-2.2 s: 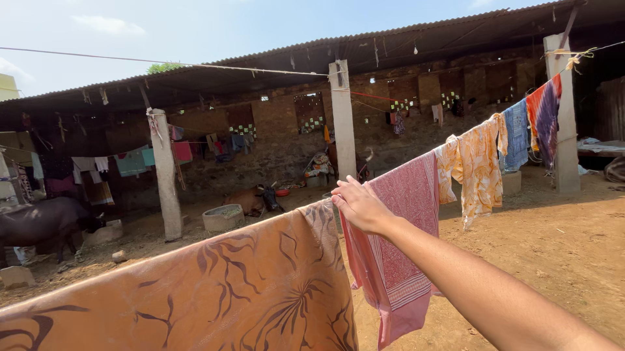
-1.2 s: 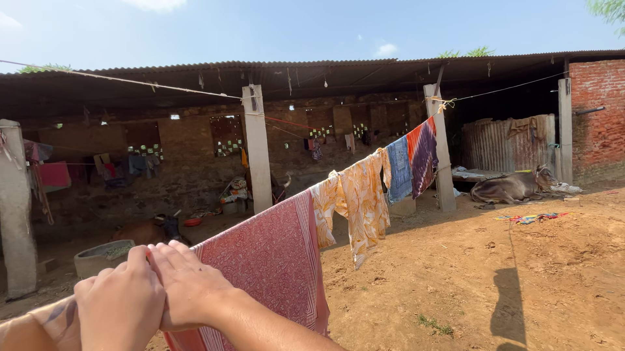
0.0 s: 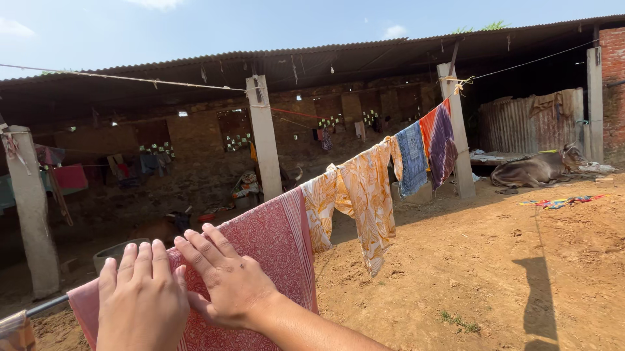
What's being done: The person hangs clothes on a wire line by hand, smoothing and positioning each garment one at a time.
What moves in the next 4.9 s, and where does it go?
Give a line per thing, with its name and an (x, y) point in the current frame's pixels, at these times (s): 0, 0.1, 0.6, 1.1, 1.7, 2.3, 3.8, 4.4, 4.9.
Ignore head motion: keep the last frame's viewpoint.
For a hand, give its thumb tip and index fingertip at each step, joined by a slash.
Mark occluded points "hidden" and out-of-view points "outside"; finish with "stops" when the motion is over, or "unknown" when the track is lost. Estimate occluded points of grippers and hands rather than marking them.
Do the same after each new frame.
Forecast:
pink floral cloth with striped border: (229, 278) (226, 277) (254, 288) (289, 297) (284, 304) (267, 319) (307, 283) (303, 288) (320, 291)
left hand: (174, 269)/(153, 240) (168, 273)/(141, 246) (132, 280)/(96, 272) outside outside outside outside outside (375, 350)/(377, 331)
right hand: (183, 299)/(179, 239) (182, 294)/(175, 237) (259, 215)/(264, 186) (319, 260)/(322, 224) (344, 337)/(352, 296) (345, 341)/(329, 346) (387, 297)/(366, 297) (384, 320)/(369, 316) (420, 260)/(422, 237)

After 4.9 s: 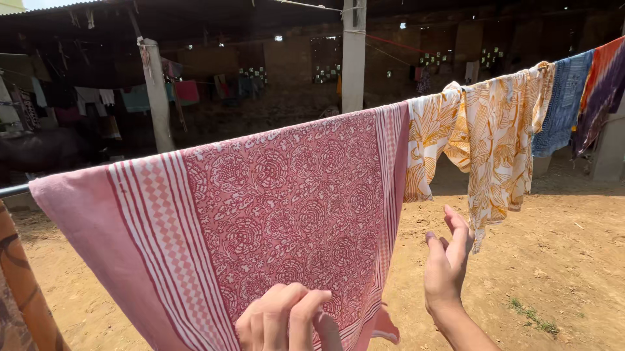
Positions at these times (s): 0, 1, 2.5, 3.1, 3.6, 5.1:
yellow and white leaf-print garment: (483, 141) (422, 167) (327, 199) (320, 223) (329, 204) (397, 193)
left hand: (310, 311)/(312, 293) (337, 183)/(329, 146) (253, 173)/(247, 159) (291, 179)/(276, 159) (285, 172)/(260, 139) (398, 154)/(384, 157)
right hand: (430, 238)/(444, 212) (337, 188)/(336, 135) (358, 153)/(365, 116) (363, 166)/(359, 134) (373, 144)/(382, 100) (425, 171)/(415, 130)

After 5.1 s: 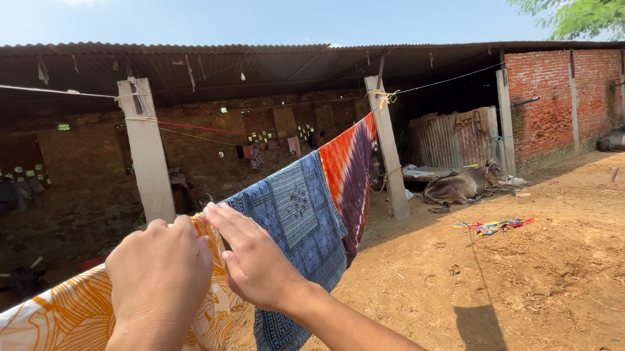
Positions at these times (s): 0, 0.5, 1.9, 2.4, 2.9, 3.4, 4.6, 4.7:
yellow and white leaf-print garment: (190, 297) (190, 295) hidden hidden hidden outside stops
blue patterned cloth: (293, 234) (293, 234) (272, 204) (260, 201) (209, 229) (158, 306) (219, 282) (223, 278)
left hand: (194, 240)/(179, 248) (166, 249)/(157, 264) (223, 177)/(213, 172) (229, 191)/(216, 209) (178, 200)/(153, 231) (160, 225)/(126, 239) (157, 230)/(116, 241) (161, 229)/(120, 242)
right hand: (229, 253)/(205, 209) (233, 248)/(199, 220) (236, 202)/(233, 146) (245, 195)/(240, 165) (227, 175)/(235, 183) (203, 202)/(212, 196) (233, 204)/(183, 191) (240, 207)/(190, 190)

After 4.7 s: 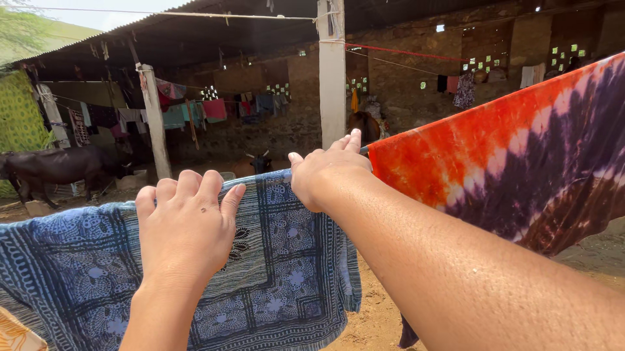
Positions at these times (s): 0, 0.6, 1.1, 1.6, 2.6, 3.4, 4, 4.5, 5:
blue patterned cloth: (205, 273) (200, 267) (191, 257) (203, 274) (212, 215) (278, 183) (249, 204) hidden hidden
left hand: (240, 189)/(218, 190) (231, 198)/(206, 194) (231, 183)/(204, 190) (234, 178)/(205, 182) (155, 201)/(134, 203) (215, 195)/(193, 208) (196, 189)/(176, 189) unknown
right hand: (330, 183)/(294, 151) (312, 177)/(284, 158) (293, 152)/(309, 155) (295, 143)/(309, 146) (309, 156)/(330, 149) (328, 182)/(346, 131) (341, 173)/(350, 128) (344, 143)/(361, 119) (312, 179)/(345, 121)

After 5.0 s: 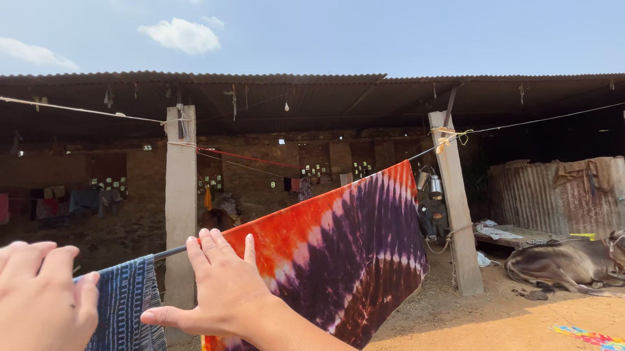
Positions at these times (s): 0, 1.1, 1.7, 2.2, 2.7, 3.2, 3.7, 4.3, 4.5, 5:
right hand: (149, 322)/(199, 235) (214, 337)/(213, 319) (309, 328)/(294, 289) (291, 310)/(286, 247) (347, 258)/(340, 206) (370, 246)/(367, 206) (371, 225)/(374, 203) (385, 223)/(379, 213) (387, 226)/(380, 214) (381, 238)/(380, 231)

